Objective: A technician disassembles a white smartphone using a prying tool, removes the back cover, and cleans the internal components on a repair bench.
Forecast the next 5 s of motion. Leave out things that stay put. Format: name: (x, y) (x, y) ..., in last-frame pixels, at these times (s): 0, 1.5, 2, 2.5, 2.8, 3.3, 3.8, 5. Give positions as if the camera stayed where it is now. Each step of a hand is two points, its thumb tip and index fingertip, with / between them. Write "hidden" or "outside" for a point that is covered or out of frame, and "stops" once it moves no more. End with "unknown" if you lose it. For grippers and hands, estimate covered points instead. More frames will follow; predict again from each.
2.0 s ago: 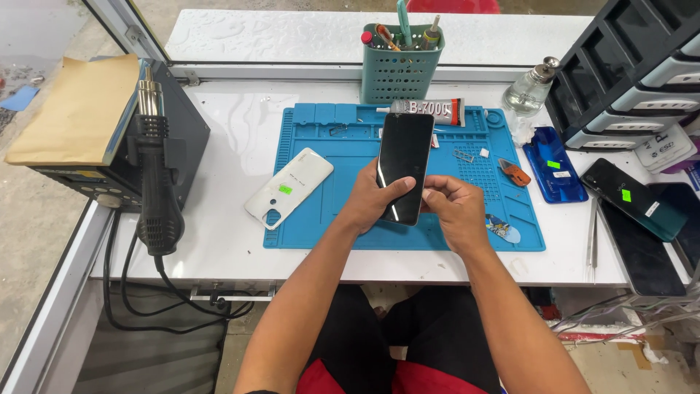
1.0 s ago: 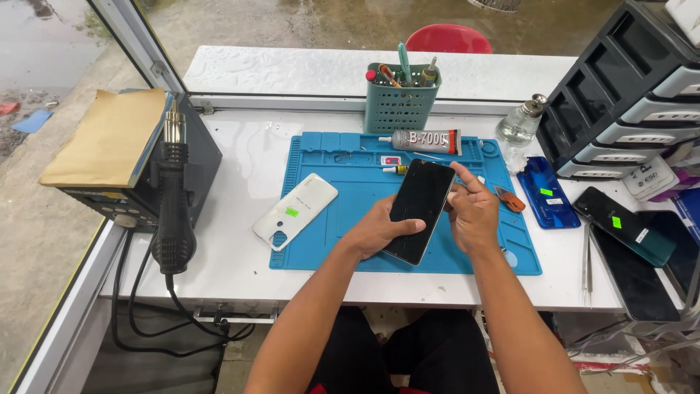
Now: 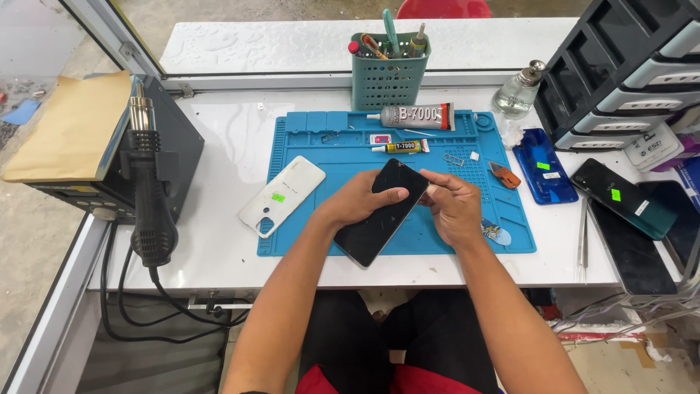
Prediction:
smartphone with black screen: (381, 211) (364, 203) (366, 205) (365, 205) (362, 206) (365, 206) (400, 158) (380, 167)
left hand: (415, 190)/(397, 199) (409, 182)/(382, 180) (411, 182)/(383, 188) (412, 189)/(383, 183) (412, 191)/(381, 192) (414, 183)/(384, 192) (400, 183)/(377, 200) (383, 144)/(376, 158)
right hand: (427, 189)/(423, 171) (415, 204)/(407, 184) (414, 206)/(405, 185) (415, 209)/(408, 193) (412, 212)/(402, 188) (417, 208)/(407, 188) (438, 179)/(442, 164) (422, 189)/(425, 161)

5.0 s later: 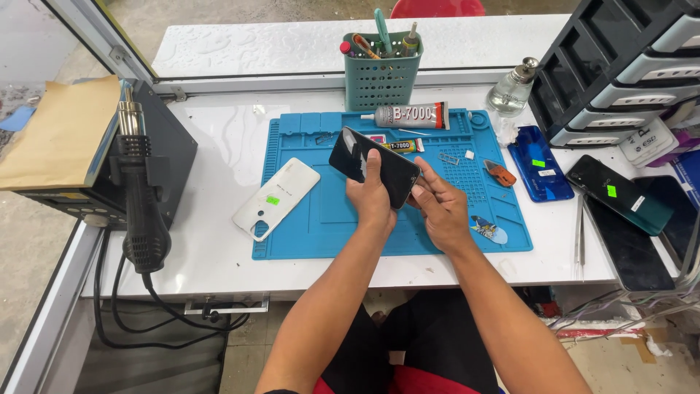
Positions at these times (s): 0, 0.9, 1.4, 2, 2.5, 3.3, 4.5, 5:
smartphone with black screen: (374, 167) (373, 167) (374, 169) (373, 170) (375, 168) (371, 170) (383, 197) (384, 201)
left hand: (376, 145)/(370, 159) (373, 144)/(368, 160) (376, 147)/(368, 161) (377, 145)/(368, 163) (378, 144)/(368, 159) (376, 150)/(375, 161) (402, 222)/(395, 170) (406, 224)/(398, 175)
right hand: (416, 189)/(419, 161) (414, 187)/(416, 161) (416, 189)/(420, 163) (417, 187)/(418, 164) (418, 185)/(419, 163) (417, 190)/(416, 161) (423, 127)/(416, 118) (388, 90)/(381, 67)

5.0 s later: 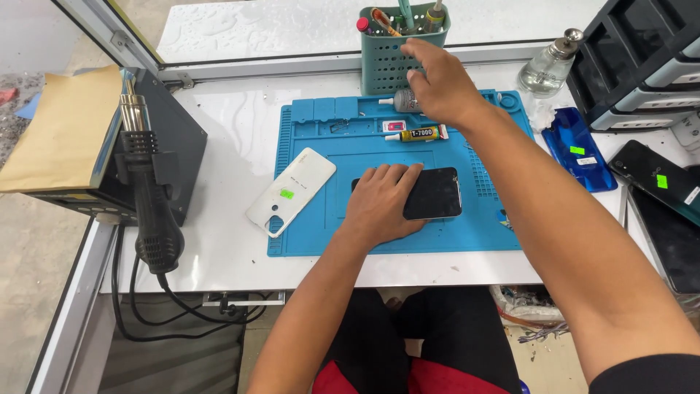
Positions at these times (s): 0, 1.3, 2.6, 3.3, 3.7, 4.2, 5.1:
flat metal prying tool with red and white label: hidden hidden (535, 206) (525, 208) (529, 216) (521, 223) (529, 209)
left hand: (429, 219)/(421, 167) (430, 222)/(422, 170) (437, 222)/(434, 157) (453, 234)/(444, 165) (456, 233)/(451, 168) (456, 232)/(453, 171) (459, 236)/(454, 175)
right hand: (411, 72)/(404, 46) outside (490, 204)/(503, 205) (483, 199)/(486, 208) (480, 200)/(494, 220) (479, 196)/(492, 225) (481, 193)/(492, 214)

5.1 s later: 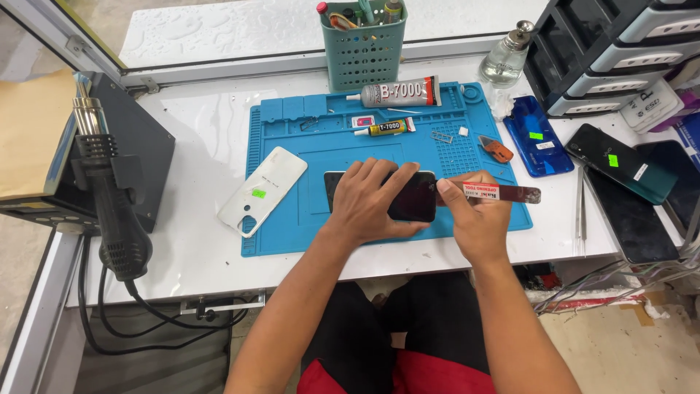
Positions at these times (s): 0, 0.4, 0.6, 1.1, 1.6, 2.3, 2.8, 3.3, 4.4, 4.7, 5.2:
smartphone with black screen: (381, 196) (386, 201) (386, 202) (387, 205) (413, 139) (364, 159) (361, 160) (358, 159) (368, 169) (370, 173) (374, 176)
flat metal prying tool with red and white label: (489, 193) (496, 188) (488, 185) (455, 176) (472, 177) (472, 190) (465, 193) (454, 195) (453, 202) (458, 197) (460, 187)
left hand: (427, 224)/(418, 164) (426, 240)/(424, 176) (427, 243)/(424, 175) (423, 251)/(420, 180) (399, 171)/(342, 131) (378, 144)/(368, 148) (376, 143)/(362, 149) (382, 145)/(359, 152) (363, 138)/(361, 151) (368, 140)/(365, 153) (377, 143)/(371, 155)
right hand: (444, 180)/(456, 200) (447, 192)/(462, 205) (451, 205)/(466, 208) (446, 176)/(418, 204) (442, 165)/(429, 175) (434, 178)/(431, 180) (421, 186)/(422, 179) (420, 186)/(421, 182) (415, 190)/(414, 188) (418, 196)/(417, 192) (415, 187)/(415, 181)

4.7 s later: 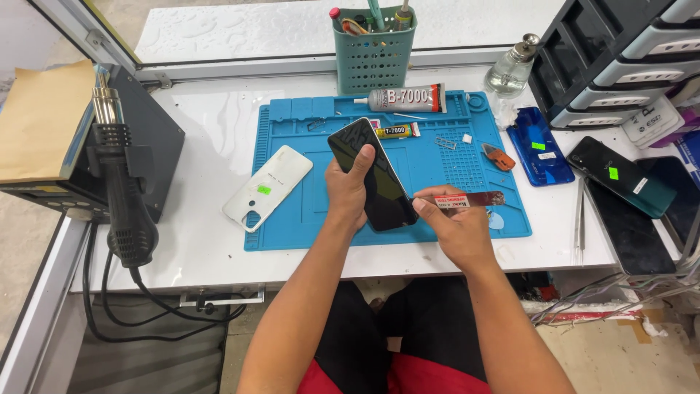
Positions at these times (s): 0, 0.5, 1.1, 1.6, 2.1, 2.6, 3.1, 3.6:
smartphone with black screen: (373, 175) (377, 178) (378, 179) (379, 184) (380, 190) (384, 190) stops
flat metal prying tool with red and white label: (458, 201) (460, 192) (430, 202) (454, 192) (464, 185) (458, 167) (452, 169) (447, 155)
left hand: (372, 143)/(369, 155) (381, 146)/(375, 158) (386, 147)/(376, 161) (371, 138)/(371, 159) (382, 139)/(376, 160) (384, 141)/(380, 161) (390, 144)/(382, 162) (388, 156)/(386, 149)
right hand: (418, 199)/(419, 195) (417, 190)/(417, 185) (408, 181)/(409, 176) (412, 187)/(413, 185) (417, 179)/(420, 175) (411, 162)/(412, 160) (415, 152)/(418, 151) (410, 143)/(412, 141)

